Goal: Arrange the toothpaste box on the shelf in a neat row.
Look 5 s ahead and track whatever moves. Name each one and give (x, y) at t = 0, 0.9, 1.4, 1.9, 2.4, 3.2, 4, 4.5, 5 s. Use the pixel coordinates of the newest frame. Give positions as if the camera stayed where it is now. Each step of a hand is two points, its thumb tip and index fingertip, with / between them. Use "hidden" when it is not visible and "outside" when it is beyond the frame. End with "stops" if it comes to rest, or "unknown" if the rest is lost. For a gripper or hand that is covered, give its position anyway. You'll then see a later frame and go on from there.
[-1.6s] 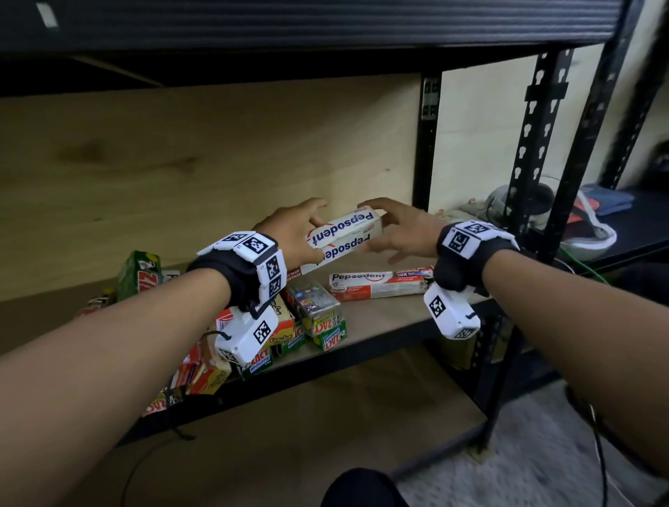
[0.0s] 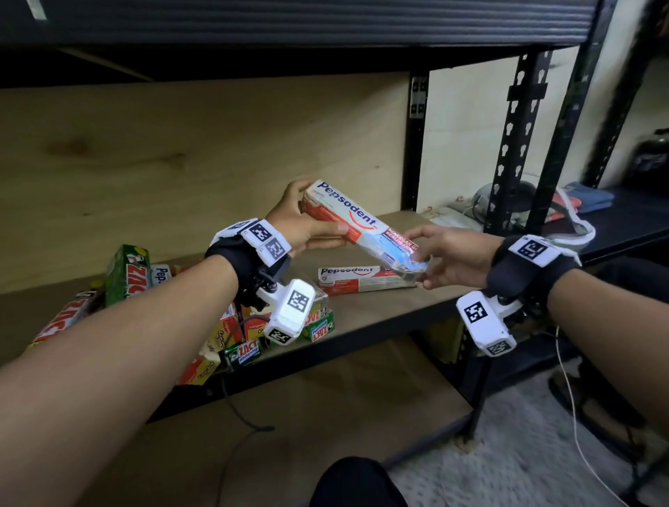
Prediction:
white and blue Pepsodent box: (363, 227) (379, 287) (374, 275) (363, 267) stops
white and red Pepsodent box: (160, 275) (160, 275) hidden hidden hidden (172, 306) (169, 311) (168, 311) (166, 304)
green Zact box: (128, 275) (128, 275) (128, 275) (128, 275) (130, 285) (134, 302) (100, 284) outside (2, 389)
right hand: (413, 263)/(398, 246) (422, 295)/(402, 260) (413, 276)/(391, 255) (410, 272)/(390, 246) (344, 261)/(335, 245) (157, 316)/(175, 307) (140, 325)/(167, 308) (127, 341)/(160, 325) (155, 360)/(157, 332)

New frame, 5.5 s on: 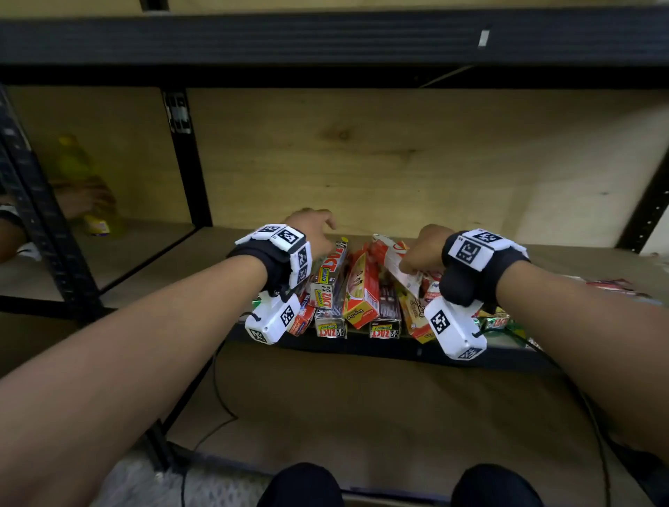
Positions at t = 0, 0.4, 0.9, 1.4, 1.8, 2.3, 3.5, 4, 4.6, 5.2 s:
white and blue Pepsodent box: (617, 293) (617, 293) (617, 293) (617, 293) (617, 293) (617, 293) (583, 295) (578, 297) (563, 295) (563, 295)
white and red Pepsodent box: (399, 266) (424, 260) (516, 254) (611, 289) (609, 313) (579, 319) (582, 321) (586, 322) (588, 321) (570, 323)
left hand: (330, 244)/(334, 228) (388, 265)/(403, 226) (510, 277)/(501, 251) (589, 312)/(566, 258) (559, 327)/(536, 301) (540, 334)/(532, 302) (574, 313)/(561, 290) (580, 312)/(580, 294) (574, 318)/(580, 295) (566, 314)/(572, 291)
right hand: (402, 272)/(418, 266) (458, 261)/(435, 252) (586, 262)/(560, 237) outside outside (656, 322)/(632, 304) (635, 296)/(621, 291) (633, 298)/(624, 297) (619, 287)/(605, 282) (569, 282)/(557, 276)

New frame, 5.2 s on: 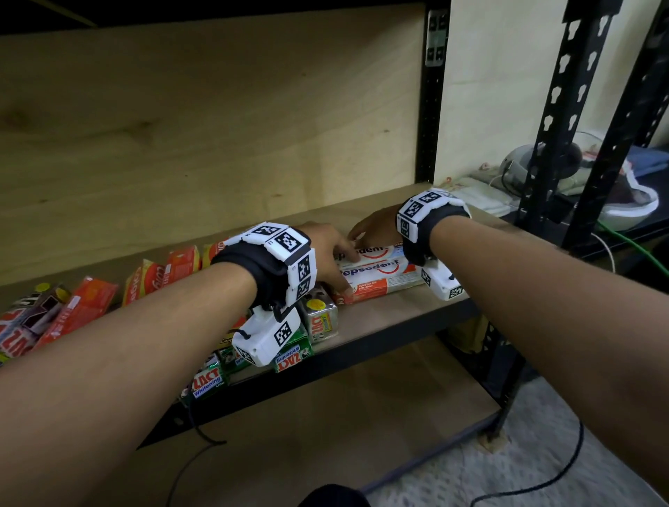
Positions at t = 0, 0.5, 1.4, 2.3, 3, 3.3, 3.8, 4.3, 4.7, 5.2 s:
left hand: (351, 288)/(359, 255) (352, 290)/(357, 255) (344, 277)/(345, 261) outside outside outside outside outside outside outside
right hand: (359, 243)/(353, 237) (364, 244)/(354, 239) (377, 242)/(366, 242) (83, 274)/(79, 286) outside outside outside outside outside outside

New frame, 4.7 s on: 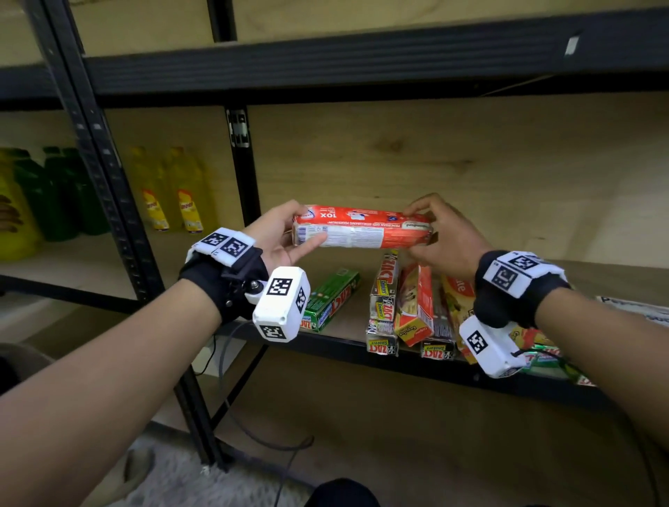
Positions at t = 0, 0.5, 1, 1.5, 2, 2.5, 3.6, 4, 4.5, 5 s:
white and red Pepsodent box: (363, 228) (391, 234) (428, 247) (469, 302) (475, 246) (547, 224) outside outside outside outside
left hand: (314, 213)/(316, 219) (345, 231)/(342, 227) (374, 233)/(368, 242) (441, 287)/(446, 291) (440, 243)/(429, 239) (459, 226)/(428, 196) outside outside outside outside
right hand: (408, 251)/(406, 215) (434, 239)/(430, 240) (462, 237)/(456, 240) (473, 247)/(463, 228) (471, 291)/(461, 255) (543, 280)/(532, 246) outside outside outside outside

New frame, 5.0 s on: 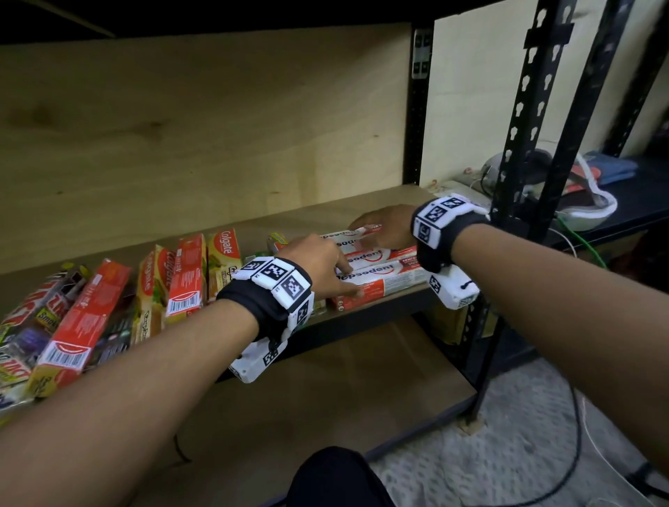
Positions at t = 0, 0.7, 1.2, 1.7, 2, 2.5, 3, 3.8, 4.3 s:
white and red Pepsodent box: (385, 281) (91, 429) stops
silver Zact box: (277, 243) (277, 243) (277, 243) (270, 281) (260, 277) (79, 260) outside outside outside
red and gold Colgate box: (187, 278) (187, 278) (187, 278) (187, 278) (187, 278) (187, 278) (187, 278) (187, 278) (195, 301)
red and gold Colgate box: (224, 260) (224, 260) (224, 260) (224, 260) (224, 260) (224, 260) (224, 260) (224, 260) (226, 279)
left hand: (362, 290)/(351, 270) (332, 296)/(330, 282) (230, 287)/(224, 266) (215, 288)/(210, 266) (170, 291)/(169, 272) (62, 312)/(68, 298) (34, 353)/(43, 307) (37, 303)/(42, 324) (204, 271)/(180, 287)
right hand: (351, 248)/(350, 230) (364, 257)/(359, 257) (291, 267)/(302, 261) (280, 279)/(282, 249) (284, 268)/(285, 241) (172, 232)/(172, 218) (75, 315)/(109, 284) (196, 275)/(206, 271) (203, 299)/(202, 271)

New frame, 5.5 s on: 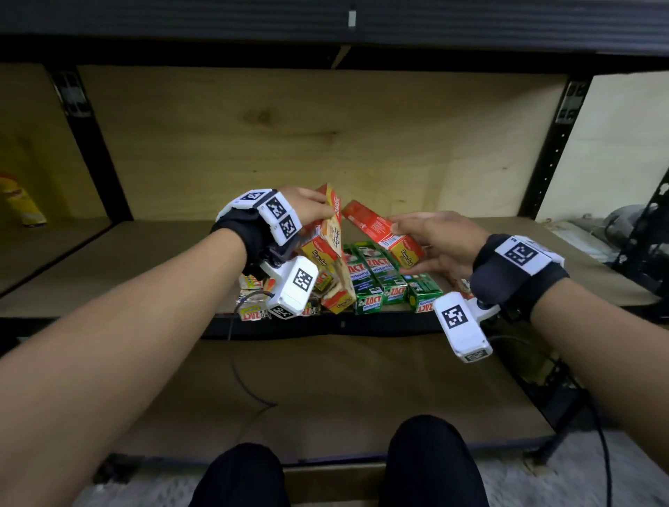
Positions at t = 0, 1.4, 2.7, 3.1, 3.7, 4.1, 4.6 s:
red and gold Colgate box: (325, 232) (216, 260) (241, 237) (241, 237) (241, 237) (241, 237) hidden
red and gold Colgate box: (383, 233) (272, 242) (281, 220) (281, 220) (281, 220) (281, 220) hidden
red and gold Colgate box: (339, 284) hidden (340, 278) (340, 277) (333, 267) (330, 266) (349, 261)
green Zact box: (420, 290) hidden (413, 279) (413, 279) (394, 253) (394, 253) hidden
left hand: (334, 207)/(331, 196) (235, 254)/(237, 242) (349, 268)/(342, 262) (350, 268)/(342, 261) (328, 275)/(325, 248) (324, 266)/(317, 250) (310, 251)/(306, 242)
right hand: (391, 230)/(387, 227) (256, 232)/(271, 230) (404, 285)/(408, 263) (406, 291)/(408, 262) (354, 287)/(352, 269) (325, 276)/(337, 282) (354, 265)/(355, 256)

